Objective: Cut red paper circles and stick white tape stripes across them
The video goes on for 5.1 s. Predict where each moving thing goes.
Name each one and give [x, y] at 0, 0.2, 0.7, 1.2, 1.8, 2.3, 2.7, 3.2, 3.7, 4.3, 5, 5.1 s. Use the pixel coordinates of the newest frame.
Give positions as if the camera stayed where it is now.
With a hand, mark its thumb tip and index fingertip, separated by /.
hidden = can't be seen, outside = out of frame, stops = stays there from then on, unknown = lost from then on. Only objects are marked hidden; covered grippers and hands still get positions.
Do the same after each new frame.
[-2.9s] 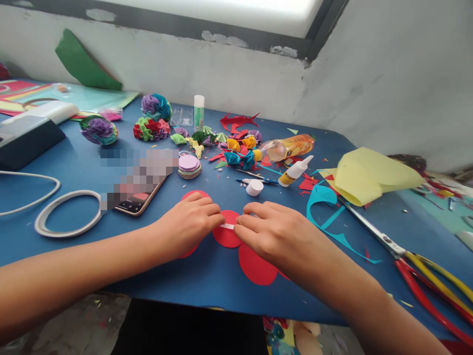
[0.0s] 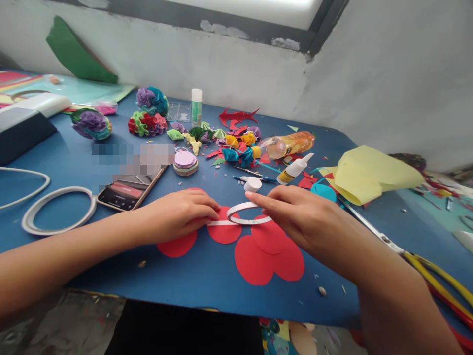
white tape roll: [250, 214] [250, 212] [248, 217] [248, 237] [256, 253] [242, 221] [235, 210] [236, 211] [234, 209] [232, 199] stops
red paper circle: [224, 226] [224, 226] [220, 233] [215, 241] [228, 246] [214, 243] [210, 242] [210, 242] [210, 242] [208, 229] [201, 219] [200, 220]
red paper circle: [269, 236] [269, 236] [269, 236] [269, 236] [269, 236] [269, 236] [269, 236] [250, 238] [243, 222] stops
red paper circle: [254, 261] [254, 261] [254, 261] [254, 261] [254, 261] [254, 261] [254, 261] hidden hidden [286, 222] stops
red paper circle: [287, 261] [287, 261] [287, 261] [287, 261] [287, 261] [287, 261] [287, 261] [280, 258] [275, 256] [278, 251] [290, 249] [299, 248]
right hand: [273, 211]/[245, 195] [273, 213]/[243, 192] [275, 218]/[246, 201] [276, 238]/[243, 227] [279, 241]/[245, 234] [269, 218]/[246, 203] [267, 222]/[269, 180] [250, 250]/[248, 213] [251, 226]/[248, 205] [293, 252]/[279, 230] [295, 305]/[272, 257] [305, 288]/[285, 251]

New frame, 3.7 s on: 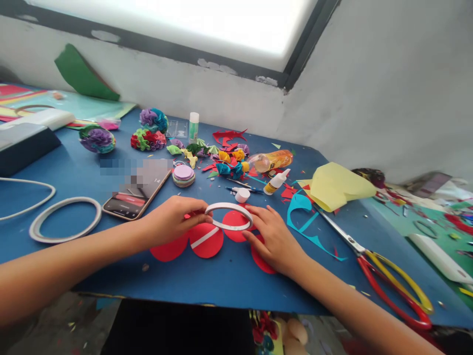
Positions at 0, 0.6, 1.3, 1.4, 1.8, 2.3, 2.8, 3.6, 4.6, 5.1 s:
white tape roll: [228, 216] [227, 207] [225, 209] [226, 208] [225, 205] [230, 219] [232, 221] [235, 225] [238, 226] [242, 228]
red paper circle: [206, 238] [207, 233] [202, 224] [201, 225] [202, 225] [204, 232] [205, 233] stops
red paper circle: [236, 226] [236, 226] [236, 226] [236, 226] [235, 225] [238, 237] stops
red paper circle: [264, 256] [267, 253] [276, 251] [283, 250] [294, 247] stops
left hand: [211, 216]/[208, 222] [209, 210]/[209, 216] [201, 203]/[204, 208] [203, 205]/[204, 210] [204, 204]/[204, 212] [208, 216]/[212, 222] [209, 219]/[212, 224] [214, 229]/[215, 229] [212, 237]/[221, 227] [213, 237]/[222, 225]
right hand: [243, 232]/[240, 213] [279, 253]/[267, 235] [282, 301]/[262, 259] [290, 285]/[272, 254] [239, 273]/[229, 236] [249, 278]/[235, 251] [251, 228]/[244, 202] [258, 230]/[243, 213] [265, 230]/[245, 217] [268, 232]/[246, 220]

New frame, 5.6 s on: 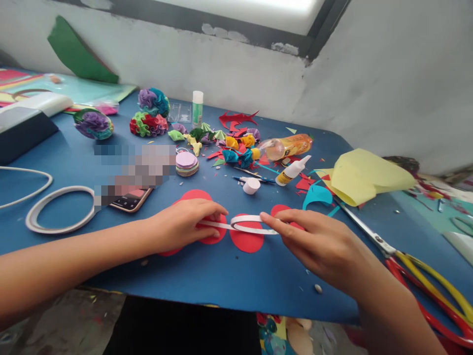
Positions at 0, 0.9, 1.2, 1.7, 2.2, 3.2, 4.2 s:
white tape roll: [255, 224] [273, 227] [275, 227] [280, 219] [265, 221] [239, 213] [240, 211]
red paper circle: [211, 228] [211, 228] [211, 227] [211, 225] [197, 221] hidden hidden
red paper circle: [247, 234] [247, 234] [247, 234] [249, 228] [232, 230] [210, 223] [213, 228]
left hand: [215, 231]/[225, 218] [217, 231]/[225, 218] [218, 230]/[225, 217] [219, 243]/[219, 210] [211, 246]/[220, 207] [213, 243]/[224, 199] [215, 213]/[215, 211]
right hand: [284, 228]/[259, 217] [290, 228]/[268, 218] [288, 227]/[266, 218] [296, 217]/[273, 203] [279, 219]/[260, 203] [261, 215]/[230, 206] [295, 246]/[281, 229]

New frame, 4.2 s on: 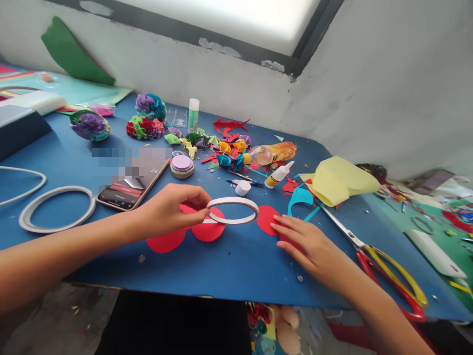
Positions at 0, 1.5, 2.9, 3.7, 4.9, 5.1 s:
white tape roll: [233, 210] [230, 215] [230, 215] [256, 217] [267, 216] [268, 214]
red paper circle: [269, 220] [243, 229] stops
left hand: [211, 212]/[210, 210] [209, 217]/[209, 218] [207, 228]/[209, 223] [206, 228]/[218, 218] stops
right hand: [281, 242]/[270, 228] [258, 218]/[237, 210] [268, 213]/[234, 208] [280, 210]/[255, 210] [266, 217]/[248, 207] [288, 212]/[270, 200]

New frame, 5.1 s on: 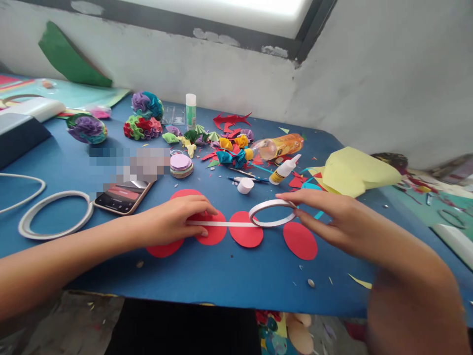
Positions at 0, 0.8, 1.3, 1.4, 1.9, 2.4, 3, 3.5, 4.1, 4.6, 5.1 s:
white tape roll: [273, 213] [272, 203] [272, 188] [263, 195] [229, 218] [232, 208] [234, 215] [235, 217] stops
red paper circle: hidden hidden [145, 249] [129, 241] [136, 216] stops
red paper circle: [211, 227] [209, 228] [193, 234] [181, 225] [159, 242] [174, 235] stops
red paper circle: [246, 229] [247, 226] [228, 210] [221, 216] [200, 238] [212, 230] [214, 232] [213, 234] [213, 235] [214, 235] [219, 237]
red paper circle: [300, 241] [300, 241] [300, 241] [300, 241] [299, 240] [299, 240] [256, 229] [253, 230] stops
left hand: [207, 229]/[218, 220] [209, 212]/[210, 206] [209, 221]/[213, 216] [201, 211]/[205, 214] [211, 223]/[215, 222] [207, 208]/[209, 210] [206, 214]/[211, 217] [212, 221]/[214, 222] [212, 222]/[213, 224] [214, 223]/[214, 224] [211, 219]/[213, 221]
right hand: [294, 211]/[274, 198] [303, 199]/[282, 186] [305, 192]/[307, 173] [294, 197]/[288, 179] [256, 219]/[239, 210] [299, 232]/[303, 227] [252, 226]/[255, 225] [249, 227]/[243, 228] [248, 226]/[244, 232] [247, 227]/[243, 231] [254, 237]/[244, 220]

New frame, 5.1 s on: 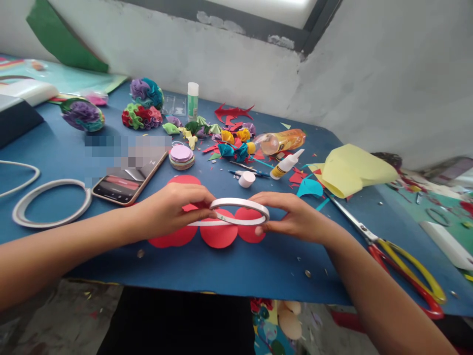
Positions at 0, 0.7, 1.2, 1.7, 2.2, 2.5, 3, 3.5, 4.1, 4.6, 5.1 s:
white tape roll: [239, 211] [237, 214] [233, 217] [231, 217] [236, 218] [242, 217] [260, 215] [278, 212] [281, 214] [266, 214] [306, 182]
red paper circle: [177, 226] [177, 226] [177, 226] [177, 226] [177, 226] [177, 226] [177, 226] [177, 226] [177, 226] [177, 226] [197, 225]
red paper circle: [219, 229] [214, 229] [215, 229] [215, 228] [215, 228] [215, 228] [216, 228] [215, 228] [215, 227] [215, 227] [237, 234]
red paper circle: [251, 225] [250, 225] [251, 225] [251, 225] [251, 225] [251, 225] [251, 225] [251, 225] [251, 225] [251, 225] [274, 223]
left hand: [212, 210]/[215, 213] [214, 218]/[214, 217] [207, 223]/[218, 216] [207, 224]/[218, 214] [206, 224]/[218, 214] [207, 224]/[218, 214] [206, 225]/[217, 212] [207, 224]/[218, 213] [207, 226]/[218, 214] [207, 226]/[218, 215] [210, 207]/[211, 202]
right hand: [254, 229]/[244, 212] [254, 226]/[252, 224] [255, 224]/[250, 228] [254, 219]/[243, 219] [261, 219]/[248, 216] [267, 213]/[257, 217] [285, 212]/[273, 213] [300, 205]/[288, 208] [317, 209]/[283, 198] [278, 207]/[252, 200] [322, 162]/[309, 153]

